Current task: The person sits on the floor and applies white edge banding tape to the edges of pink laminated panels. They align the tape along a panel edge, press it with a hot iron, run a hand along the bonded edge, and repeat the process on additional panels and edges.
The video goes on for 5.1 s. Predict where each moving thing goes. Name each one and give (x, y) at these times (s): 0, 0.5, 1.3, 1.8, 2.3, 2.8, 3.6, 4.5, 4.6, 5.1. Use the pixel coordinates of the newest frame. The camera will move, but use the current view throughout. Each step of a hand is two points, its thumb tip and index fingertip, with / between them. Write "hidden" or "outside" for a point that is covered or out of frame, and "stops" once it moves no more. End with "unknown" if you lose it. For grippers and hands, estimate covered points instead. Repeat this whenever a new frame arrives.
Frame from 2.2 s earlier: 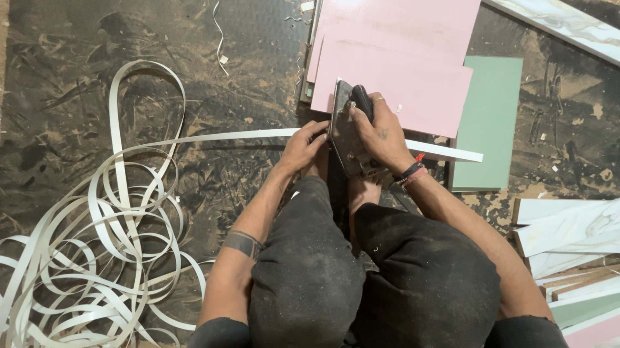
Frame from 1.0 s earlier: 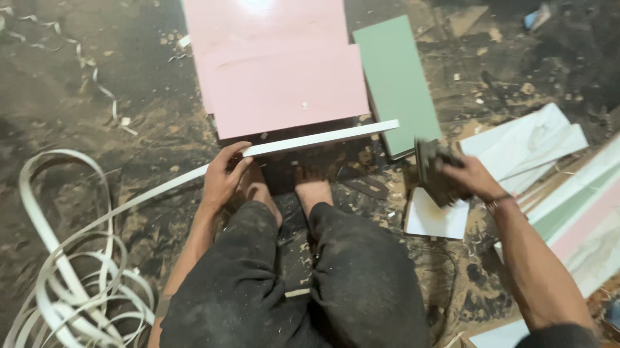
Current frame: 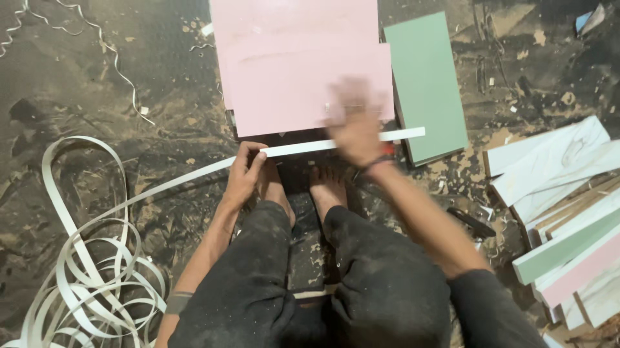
narrow pink laminated panel with white edge: (325, 148) (339, 145) (352, 146) (350, 146) (331, 152) (354, 147) (345, 148) (355, 149) (352, 146) (344, 141)
long white edge banding tape: (87, 259) (83, 273) (85, 255) (89, 253) (86, 253) (84, 257) (83, 256) (63, 322) stops
left hand: (262, 154)/(263, 149) (315, 174)/(307, 135) (293, 161)/(288, 133) (294, 162)/(291, 128) (288, 161)/(290, 131) (279, 157)/(285, 128) (284, 160)/(297, 133) (363, 169)/(371, 150) (344, 165)/(351, 152) (313, 166)/(307, 144)
right hand: (320, 120)/(333, 85) (347, 118)/(351, 95) (287, 117)/(289, 100) (396, 85)/(411, 65) (322, 162)/(312, 126) (289, 176)/(296, 138) (388, 152)/(391, 124) (358, 142)/(363, 133) (359, 141)/(363, 131) (369, 135)/(375, 125)

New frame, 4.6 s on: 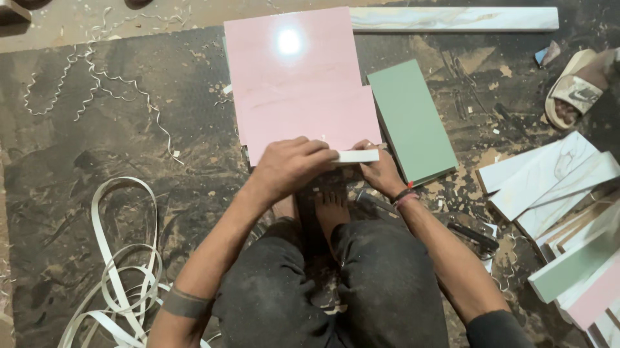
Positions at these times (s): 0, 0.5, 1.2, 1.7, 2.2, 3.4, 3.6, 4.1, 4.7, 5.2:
clothes iron with black handle: (471, 238) (471, 238) (453, 236) (449, 199) (386, 149) (266, 170) (271, 169) (289, 168) (274, 166) (399, 138)
narrow pink laminated panel with white edge: (341, 159) (334, 156) (336, 151) (339, 153) (327, 155) (308, 163) (307, 164) (312, 159) (304, 171) (339, 151)
long white edge banding tape: (116, 280) (113, 288) (120, 273) (107, 293) (95, 310) (103, 337) (101, 339) (97, 326) (101, 314) (101, 314)
left hand: (329, 167)/(333, 155) (305, 170)/(299, 153) (302, 160)/(294, 145) (304, 158)/(296, 145) (305, 158)/(296, 143) (305, 143)/(305, 151) (300, 153)/(297, 138) (302, 158)/(302, 142) (298, 159)/(299, 147) (304, 157)/(304, 140)
right hand: (351, 161)/(354, 153) (359, 155)/(364, 146) (446, 226)/(453, 224) (473, 158)/(462, 165) (399, 72)/(410, 78) (309, 88)/(331, 90) (309, 92)/(332, 96) (316, 100)/(335, 103) (277, 106)/(299, 103) (404, 86)/(414, 81)

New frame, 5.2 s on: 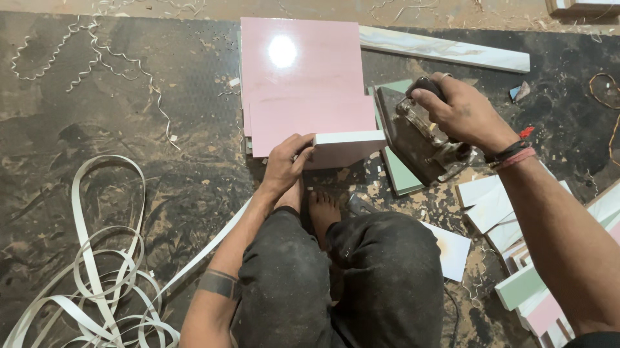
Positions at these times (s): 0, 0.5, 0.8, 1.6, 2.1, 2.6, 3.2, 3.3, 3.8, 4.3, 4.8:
clothes iron with black handle: (417, 133) (315, 143) (376, 135) (439, 242) (434, 238) stops
narrow pink laminated panel with white edge: (347, 148) (318, 166) (334, 149) (348, 149) (338, 147) (343, 150) (371, 151) (387, 147) (393, 145) (363, 157) (390, 163)
long white edge banding tape: (97, 282) (102, 285) (104, 274) (134, 243) (109, 270) (104, 273) (104, 254) (101, 262) (105, 262) (103, 260) (106, 257)
left hand: (314, 150)/(316, 134) (301, 153)/(303, 141) (312, 148)/(313, 136) (305, 151)/(310, 137) (309, 149)/(310, 137) (320, 148)/(322, 135) (304, 150)/(308, 135) (319, 162)/(316, 161) (333, 158)/(333, 142) (337, 153)/(339, 140) (335, 171)/(340, 150)
right hand: (416, 94)/(422, 92) (287, 104)/(301, 97) (363, 102)/(366, 101) (426, 231)/(429, 221) (342, 116)/(347, 104) (341, 118)/(342, 115) (266, 139)/(257, 116) (309, 124)/(290, 104) (313, 169)/(306, 110) (356, 168)/(358, 114) (290, 179)/(280, 136)

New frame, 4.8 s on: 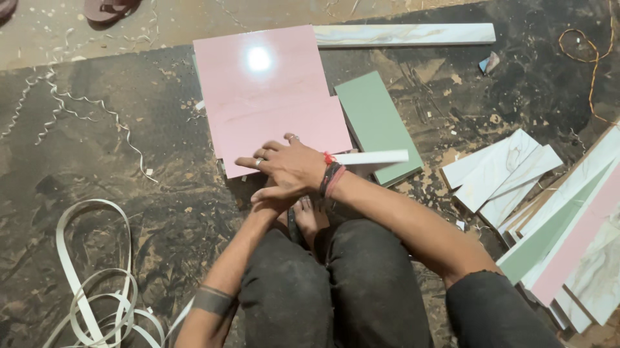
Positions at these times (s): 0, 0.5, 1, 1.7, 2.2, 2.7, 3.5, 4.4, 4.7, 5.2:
clothes iron with black handle: (415, 231) (415, 231) (415, 231) (415, 231) (415, 231) (415, 231) (419, 211) (340, 158) (308, 164) (338, 161)
narrow pink laminated panel with white edge: (360, 162) (332, 170) (314, 174) (309, 179) (299, 178) (326, 167) (326, 167) (319, 170) (292, 175) (308, 171)
long white edge banding tape: (85, 309) (70, 313) (98, 291) (100, 294) (105, 279) (137, 237) (132, 238) (108, 263) stops
left hand: (309, 179)/(311, 157) (309, 176)/(305, 158) (271, 194)/(270, 189) (262, 196)/(260, 190) (255, 193)/(253, 183) (316, 177)/(315, 173) (314, 175)/(313, 173) (312, 176)/(310, 174) (283, 185)/(281, 183) (267, 190)/(268, 185)
right hand: (259, 198)/(243, 156) (332, 163)/(325, 142) (370, 165)/(368, 157) (372, 170)/(368, 161) (345, 172)/(346, 165) (345, 171)/(346, 160) (429, 185)/(423, 199) (350, 132)/(357, 143) (315, 143)/(321, 148) (347, 142)/(348, 144)

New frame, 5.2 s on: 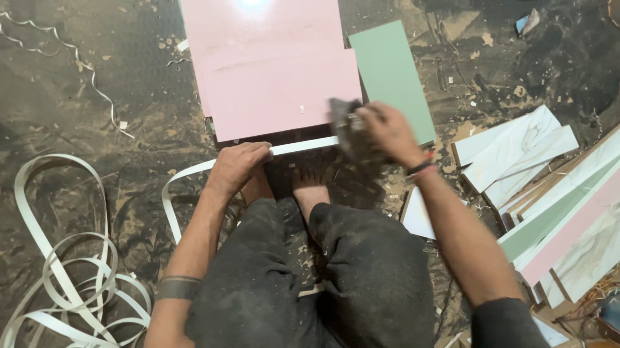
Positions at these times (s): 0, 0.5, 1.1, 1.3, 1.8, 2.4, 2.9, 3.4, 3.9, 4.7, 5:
clothes iron with black handle: (356, 137) (383, 133) (257, 157) (245, 158) (232, 166) (231, 165) (232, 165) (237, 163) (282, 151) (432, 172) (442, 201)
narrow pink laminated panel with white edge: (318, 146) (323, 147) (327, 147) (328, 147) (330, 148) (327, 149) (328, 148) (330, 146) (315, 149) (337, 153) (343, 155)
long white edge banding tape: (60, 276) (54, 299) (28, 343) (29, 339) outside outside (85, 266) stops
left hand: (265, 160)/(266, 154) (271, 159)/(270, 155) (243, 154)/(242, 149) (251, 153)/(245, 153) (253, 152)/(248, 153) (226, 163)/(224, 163) (235, 178)/(230, 154) (260, 158)/(259, 141) (259, 161)/(262, 147) (266, 174)/(265, 155) (266, 178)/(270, 164)
right hand: (364, 111)/(362, 112) (397, 102)/(394, 109) (268, 121)/(277, 127) (264, 122)/(274, 130) (266, 123)/(276, 128) (265, 122)/(275, 127) (266, 125)/(271, 132) (264, 128)/(270, 134) (310, 123)/(312, 126) (464, 155)/(450, 164) (451, 182)/(446, 191)

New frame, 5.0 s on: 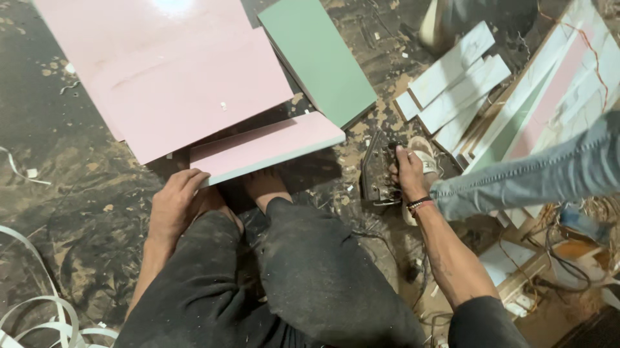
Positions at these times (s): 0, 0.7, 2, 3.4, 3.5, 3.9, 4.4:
clothes iron with black handle: (382, 168) (335, 160) stops
narrow pink laminated panel with white edge: (266, 149) (263, 132) (242, 136) (257, 133) (264, 131) (268, 128) (235, 139)
left hand: (205, 190)/(205, 175) (197, 168)/(189, 151) (216, 159)/(204, 128) (223, 156)/(207, 152) (224, 146)/(210, 154) (255, 112)/(248, 125) (208, 121)/(203, 128)
right hand: (396, 142)/(394, 152) (335, 92)/(339, 84) (255, 97)/(251, 72) (285, 96)/(298, 105) (291, 95)/(302, 102) (289, 99)/(297, 102) (232, 129)/(247, 129)

